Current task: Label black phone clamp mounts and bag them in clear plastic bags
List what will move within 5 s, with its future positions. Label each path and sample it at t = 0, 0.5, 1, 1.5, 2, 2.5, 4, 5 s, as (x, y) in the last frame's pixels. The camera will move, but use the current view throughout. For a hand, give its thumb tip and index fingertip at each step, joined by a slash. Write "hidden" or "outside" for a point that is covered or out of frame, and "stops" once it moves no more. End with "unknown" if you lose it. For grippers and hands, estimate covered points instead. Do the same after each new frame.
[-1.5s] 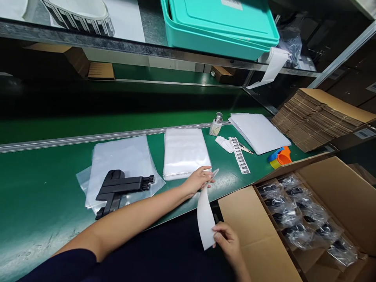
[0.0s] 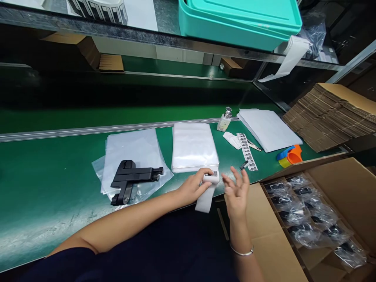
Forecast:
black phone clamp mount: (132, 177) (130, 179) (138, 185) (134, 187) (135, 187) (135, 187) (145, 187) (148, 187)
nearly empty white label backing strip: (207, 192) (229, 168) stops
small black and white label sticker: (244, 165) (245, 146) (145, 183) (146, 187) (147, 187) (146, 187) (149, 189) hidden
left hand: (210, 184)/(213, 174) (142, 163)/(148, 154) (134, 187)/(137, 171) (135, 189)/(139, 174) (136, 189)/(141, 174) (136, 189)/(140, 174) (137, 196)/(148, 187) (139, 198)/(148, 186)
right hand: (225, 188)/(237, 174) (234, 151)/(241, 145) (149, 177)/(154, 181) (148, 179)/(156, 184) (149, 180)/(156, 184) (148, 180)/(156, 184) (181, 172)/(179, 159) (249, 145)/(252, 146)

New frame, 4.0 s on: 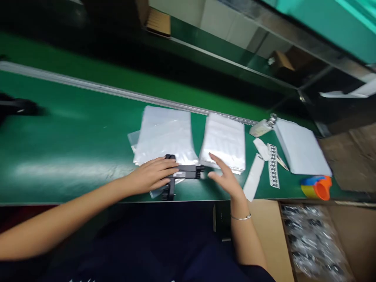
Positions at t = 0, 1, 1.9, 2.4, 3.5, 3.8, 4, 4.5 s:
metal tweezers: (282, 162) (281, 163) (220, 172) (220, 195) (218, 190) (238, 189) (278, 165) (280, 163)
left hand: (170, 178)/(180, 172) (170, 180)/(180, 171) (175, 176)/(184, 170) (178, 176)/(185, 169) (185, 177)/(184, 172) (183, 173)/(184, 175) stops
right hand: (213, 169)/(213, 154) (278, 161)/(280, 163) (220, 175)/(216, 175) (205, 189)/(206, 189) (204, 179)/(205, 184) (229, 173)/(229, 173) (277, 166)/(276, 159) (190, 170)/(186, 175)

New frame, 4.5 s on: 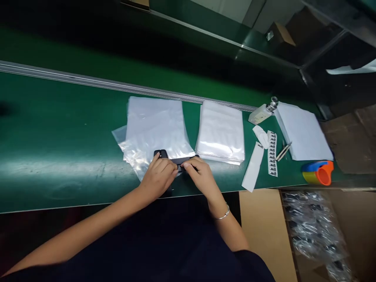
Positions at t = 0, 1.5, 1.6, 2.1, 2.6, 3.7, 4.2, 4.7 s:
black phone clamp mount: (175, 162) (170, 166) stops
left hand: (174, 169)/(176, 172) (164, 171)/(169, 157) (164, 171)/(169, 157) (162, 173)/(169, 164) (165, 177)/(170, 168) (165, 176)/(167, 166) (165, 175)/(166, 166) (163, 175)/(168, 170)

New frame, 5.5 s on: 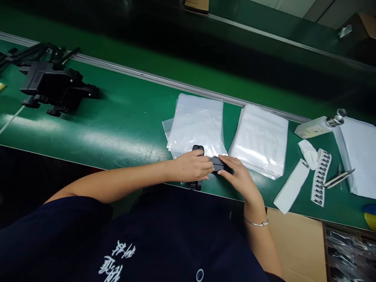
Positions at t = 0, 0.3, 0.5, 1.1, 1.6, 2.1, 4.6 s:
black phone clamp mount: (210, 164) (203, 165) (212, 170) (269, 178) (257, 179) (259, 175) (262, 198)
small black and white label sticker: (206, 166) (205, 166) (213, 173) (272, 184) (254, 183) (267, 168) hidden
clear plastic bag: (194, 140) (194, 140) (194, 144) (193, 135) (216, 149) (196, 140) (205, 135)
left hand: (205, 177)/(209, 169) (191, 157)/(197, 151) (192, 150)/(196, 144) (192, 163)/(198, 162) (248, 197)/(265, 184) (194, 165)/(198, 155) (191, 147)/(191, 150)
right hand: (218, 170)/(217, 156) (213, 174)/(214, 157) (224, 179)/(226, 164) (277, 197)/(310, 190) (259, 190)/(280, 177) (280, 187)/(290, 173) (277, 196)/(287, 176)

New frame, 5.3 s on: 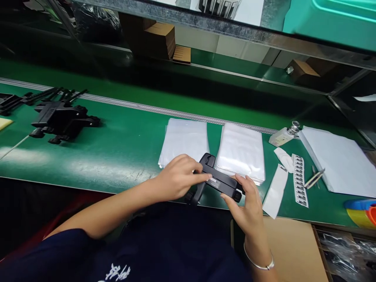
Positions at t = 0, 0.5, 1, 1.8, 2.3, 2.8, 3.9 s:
black phone clamp mount: (214, 180) (229, 177) (230, 179) (228, 178) (220, 180) (217, 182) (196, 176)
small black and white label sticker: (214, 182) (231, 180) (233, 183) (229, 181) (222, 184) (219, 186) (198, 181)
clear plastic bag: (186, 149) (189, 155) (186, 155) (189, 156) (190, 161) (192, 167) (175, 161)
left hand: (190, 170)/(206, 172) (185, 179)/(192, 175) (182, 178)/(178, 180) (187, 170)/(190, 169) (194, 165)/(202, 170) (203, 168)/(202, 173) (197, 176)/(192, 170)
right hand: (225, 192)/(236, 175) (241, 194)/(259, 183) (241, 196)/(260, 186) (239, 193)/(255, 184) (232, 195)/(246, 185) (229, 196)/(240, 187) (204, 189)/(204, 179)

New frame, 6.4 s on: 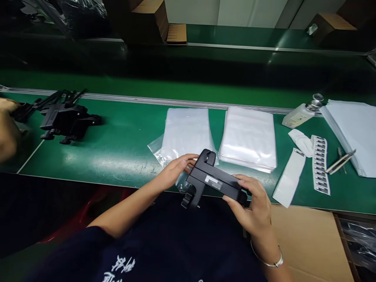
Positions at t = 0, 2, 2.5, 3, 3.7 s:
black phone clamp mount: (211, 179) (212, 179) (214, 178) (220, 172) (199, 169)
small black and white label sticker: (213, 183) (213, 179) (216, 180) (222, 173) (195, 174)
left hand: (191, 162)/(201, 158) (174, 131)/(181, 125) unknown
right hand: (226, 193)/(237, 182) (226, 191)/(231, 182) (217, 192)/(228, 180) (230, 185)/(238, 176) (208, 182)/(209, 175)

